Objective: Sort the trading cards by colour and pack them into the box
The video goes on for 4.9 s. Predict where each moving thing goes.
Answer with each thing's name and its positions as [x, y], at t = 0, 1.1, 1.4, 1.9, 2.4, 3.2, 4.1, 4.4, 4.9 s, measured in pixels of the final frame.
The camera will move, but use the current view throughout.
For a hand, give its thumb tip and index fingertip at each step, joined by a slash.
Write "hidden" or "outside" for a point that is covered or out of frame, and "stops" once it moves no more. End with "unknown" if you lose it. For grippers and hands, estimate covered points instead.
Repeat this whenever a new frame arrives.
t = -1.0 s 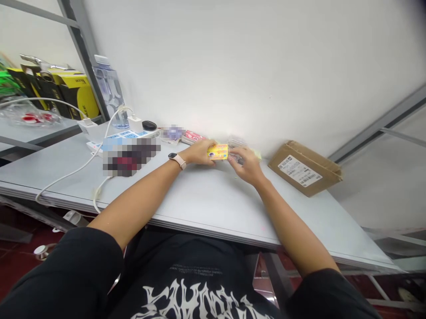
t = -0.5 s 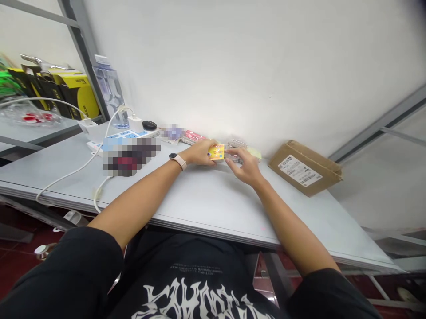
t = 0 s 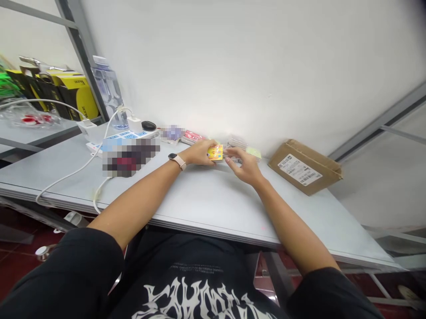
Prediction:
yellow cards in clear sleeve: [216, 152] [217, 153] [216, 153] [217, 152] [217, 149] [224, 161] stops
left hand: [214, 165]/[218, 149] [215, 165]/[219, 150] [216, 165]/[219, 150] [216, 164]/[220, 148] [219, 164]/[218, 145] [229, 157]/[223, 145] [232, 147]/[228, 144] stops
right hand: [225, 159]/[225, 153] [225, 159]/[227, 151] [225, 159]/[226, 151] [230, 154]/[231, 147] [236, 148]/[237, 146] [238, 146]/[239, 148] [240, 146]/[248, 146] [237, 147]/[235, 149] [237, 146]/[234, 148]

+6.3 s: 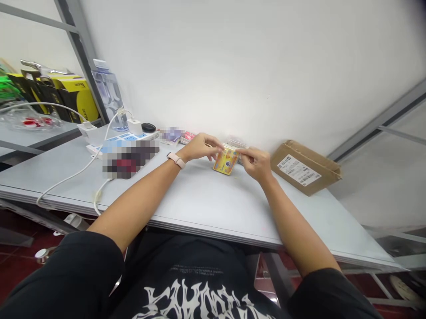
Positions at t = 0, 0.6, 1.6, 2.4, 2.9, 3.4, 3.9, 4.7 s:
yellow cards in clear sleeve: [226, 160] [225, 159] [226, 158] [226, 158] [226, 157] [226, 167] [226, 172] [221, 156]
left hand: [225, 153]/[224, 151] [227, 149]/[223, 148] [221, 154]/[222, 143] [221, 153]/[220, 144] [222, 152]/[220, 144] [223, 155]/[227, 150] [228, 162]/[227, 164] [223, 144]/[223, 147]
right hand: [241, 155]/[235, 153] [236, 149]/[235, 150] [233, 156]/[237, 147] [231, 155]/[236, 148] [235, 153]/[239, 147] [240, 164]/[244, 163] [242, 171]/[225, 163] [231, 154]/[228, 157]

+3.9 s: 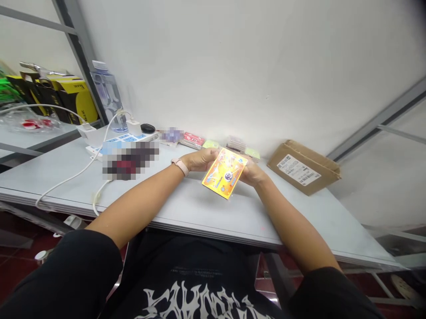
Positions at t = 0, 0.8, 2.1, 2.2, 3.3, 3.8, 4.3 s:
yellow cards in clear sleeve: [225, 173] [220, 156] [220, 167] [220, 166] [204, 137] [207, 137] [213, 140]
left hand: [227, 163]/[227, 165] [222, 144]/[222, 147] [223, 158]/[224, 157] [224, 157]/[222, 158] [203, 135]/[195, 131] [206, 143]/[202, 138] [204, 148]/[203, 144]
right hand: [241, 171]/[225, 163] [231, 155]/[227, 157] [230, 162]/[227, 163] [229, 159]/[227, 163] [298, 150]/[313, 149] [305, 146]/[322, 154] unknown

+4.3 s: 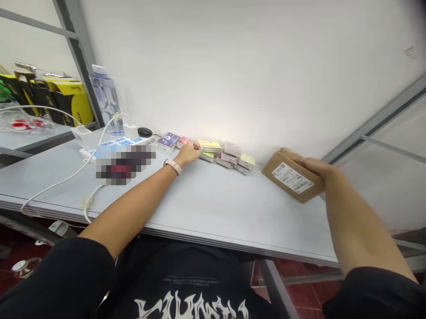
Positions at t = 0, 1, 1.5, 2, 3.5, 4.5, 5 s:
left hand: [201, 153]/[200, 149] [205, 169]/[206, 171] [206, 170]/[206, 172] [206, 170]/[206, 171] [210, 158]/[204, 166] [196, 148]/[199, 140] [201, 156]/[205, 146]

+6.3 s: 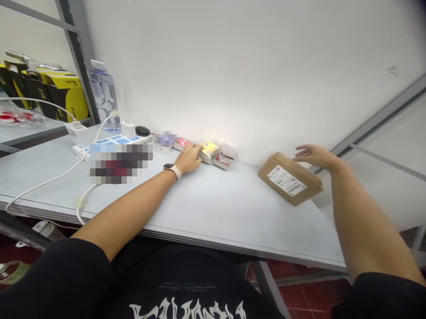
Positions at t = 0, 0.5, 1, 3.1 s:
right hand: [292, 159]/[294, 151] [231, 148]/[230, 156] [227, 146]/[226, 152] [281, 150]/[284, 149]

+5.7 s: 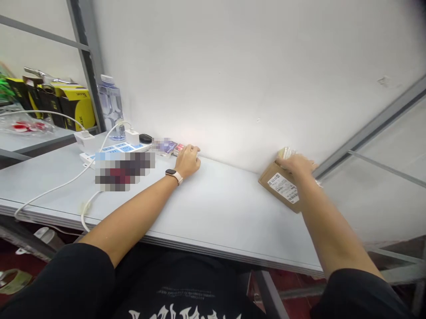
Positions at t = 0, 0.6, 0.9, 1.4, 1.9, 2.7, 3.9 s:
red card stack: [180, 149] [193, 154] [202, 158] [217, 163] [228, 167] [236, 168] [236, 168]
blue-purple card stack: [167, 146] [172, 147] [178, 151] [202, 159] [216, 165] [220, 167] [221, 171]
left hand: [197, 158]/[199, 151] [195, 158]/[185, 149] [199, 159]/[192, 152] [202, 157]/[198, 154] [208, 173]/[213, 170] [214, 181]/[220, 173] [212, 180]/[218, 171]
right hand: [276, 159]/[290, 157] [274, 143]/[281, 141] [226, 157]/[227, 153] [221, 165]/[223, 163] [222, 174]/[220, 169] [225, 172]/[223, 175] [225, 185]/[225, 186]

